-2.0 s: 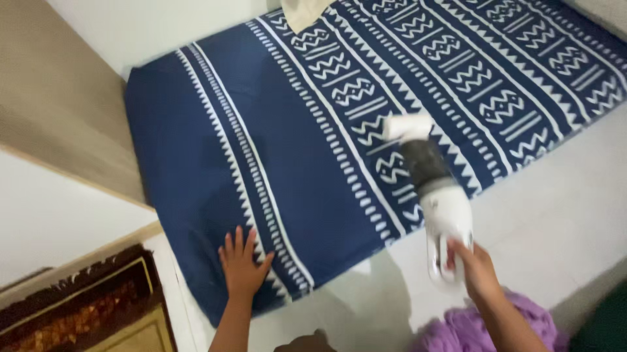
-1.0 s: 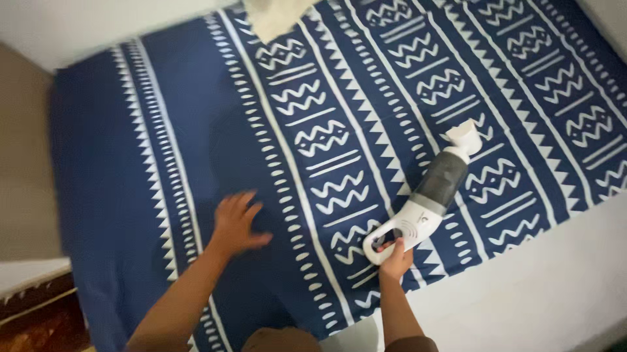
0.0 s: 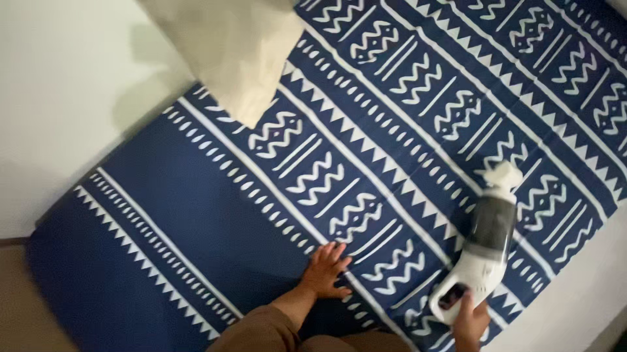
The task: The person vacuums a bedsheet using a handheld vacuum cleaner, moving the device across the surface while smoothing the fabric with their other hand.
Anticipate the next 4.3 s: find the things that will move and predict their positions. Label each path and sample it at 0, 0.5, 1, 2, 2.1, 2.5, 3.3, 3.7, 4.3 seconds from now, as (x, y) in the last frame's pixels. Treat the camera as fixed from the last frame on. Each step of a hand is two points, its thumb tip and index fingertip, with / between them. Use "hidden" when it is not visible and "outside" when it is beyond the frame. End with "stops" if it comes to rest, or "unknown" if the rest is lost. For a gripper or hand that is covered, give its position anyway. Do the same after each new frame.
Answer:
white handheld vacuum cleaner: (484, 254) (391, 223) (389, 233) (371, 235) (363, 239) (319, 247) (299, 225) (297, 229) (261, 204)
beige curtain: (240, 54) (240, 54) (272, 16) (229, 51) stops
left hand: (351, 292)/(350, 257) (332, 272)/(332, 253) (235, 71)/(194, 65) (245, 263)/(235, 236) (243, 263)/(235, 235) (245, 261)/(235, 235) (247, 263)/(238, 237) (251, 261)/(241, 234) (253, 263)/(243, 237)
right hand: (468, 288)/(466, 289) (362, 254)/(364, 245) (365, 257)/(366, 248) (358, 276)/(362, 266) (358, 290)/(361, 279) (328, 280)/(345, 255) (315, 262)/(326, 235) (311, 264)/(322, 237) (276, 230)/(284, 201)

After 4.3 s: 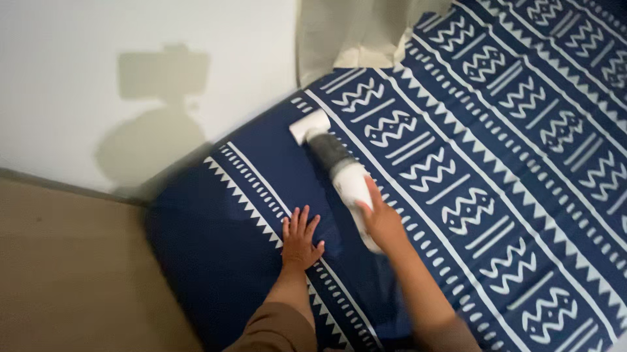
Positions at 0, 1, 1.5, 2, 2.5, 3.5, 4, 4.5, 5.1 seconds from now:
white handheld vacuum cleaner: (347, 176) (399, 128) (430, 248) (436, 163) (436, 195) (446, 151) (452, 152) stops
left hand: (322, 243)/(317, 215) (318, 240)/(313, 214) (315, 238)/(309, 210) (316, 238)/(310, 210) (315, 236)/(310, 209) (348, 225)/(337, 204) (496, 314)/(483, 306) outside/(441, 346) (423, 322)/(428, 307)
right hand: (359, 202)/(369, 175) (401, 153)/(422, 134) (444, 287)/(461, 265) (441, 188)/(462, 172) (439, 223)/(461, 205) (438, 180)/(461, 163) (446, 180)/(468, 164) stops

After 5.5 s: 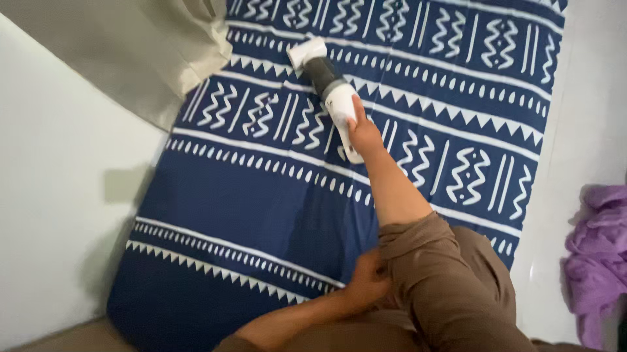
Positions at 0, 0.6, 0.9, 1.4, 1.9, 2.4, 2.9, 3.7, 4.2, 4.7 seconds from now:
white handheld vacuum cleaner: (336, 95) (338, 97) (338, 96) (342, 107) (367, 162) (309, 79) (341, 135) (259, 82) (315, 126) (342, 123)
left hand: (393, 272)/(392, 260) (400, 304)/(400, 298) (421, 245)/(415, 224) (458, 266)/(472, 266) (303, 188)/(290, 165) (302, 195)/(291, 170) (304, 192)/(292, 167) (309, 195)/(296, 171) stops
right hand: (349, 120)/(357, 96) (349, 121)/(358, 97) (347, 123)/(355, 98) (352, 130)/(361, 106) (385, 194)/(392, 167) (321, 105)/(325, 77) (361, 164)/(364, 139) (277, 106)/(272, 76) (340, 151)/(337, 124) (367, 146)/(367, 122)

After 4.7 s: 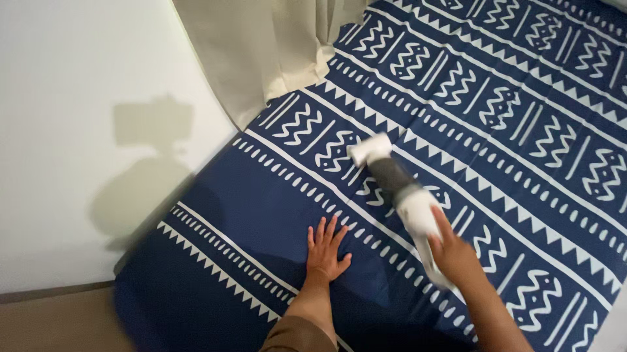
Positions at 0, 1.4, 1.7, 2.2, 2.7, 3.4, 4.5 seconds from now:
white handheld vacuum cleaner: (410, 201) (432, 193) (397, 110) (403, 164) (401, 210) (378, 156) (355, 158)
left hand: (348, 257)/(345, 225) (352, 254)/(348, 223) (351, 255)/(346, 225) (351, 247)/(346, 218) (349, 246)/(346, 216) stops
right hand: (432, 236)/(438, 209) (453, 228)/(460, 198) (405, 137)/(421, 111) (410, 200)/(425, 176) (410, 245)/(423, 219) (383, 188)/(395, 163) (364, 187)/(375, 160)

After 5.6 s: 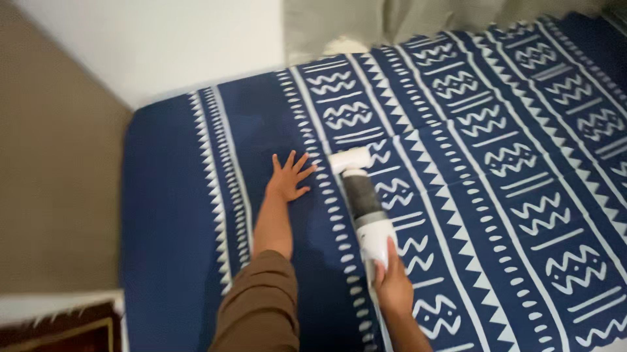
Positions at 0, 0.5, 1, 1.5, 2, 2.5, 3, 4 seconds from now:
white handheld vacuum cleaner: (372, 225) (381, 207) (300, 264) (195, 221) (259, 310) (217, 300) outside (248, 333)
left hand: (308, 190)/(313, 167) (268, 313)/(250, 286) (214, 325)/(182, 311) (208, 309)/(181, 292) (204, 321)/(183, 297) (185, 349)/outside (178, 348)/outside outside/(180, 347)
right hand: (378, 261)/(393, 237) (386, 237)/(401, 213) (322, 295)/(326, 262) (217, 244)/(213, 215) (283, 340)/(282, 305) (243, 324)/(239, 288) outside/(263, 351) outside/(274, 315)

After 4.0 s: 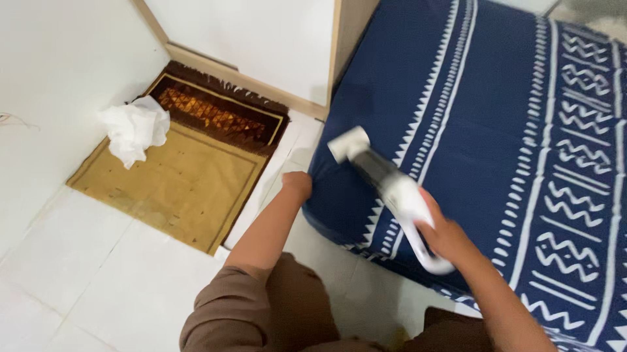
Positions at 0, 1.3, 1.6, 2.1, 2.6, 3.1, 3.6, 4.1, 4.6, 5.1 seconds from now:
white handheld vacuum cleaner: (397, 192) (432, 184) (457, 227) (432, 137) (477, 262) (465, 171) (467, 184) (504, 175) (504, 157) (546, 288)
left hand: (304, 190)/(303, 186) (363, 205)/(350, 163) (362, 206)/(350, 163) (363, 205)/(350, 161) (366, 207)/(366, 168) (390, 246)/(395, 243) (386, 266)/(388, 266) (387, 274)/(382, 268) (418, 278)/(395, 277) (469, 225)/(467, 215)
right hand: (419, 223)/(426, 191) (440, 218)/(463, 191) (469, 265)/(488, 234) (429, 163)/(457, 140) (491, 302)/(514, 271) (469, 199)/(496, 175) (476, 221)/(504, 193) (510, 206)/(539, 179) (507, 187)/(534, 161) (562, 334)/(591, 306)

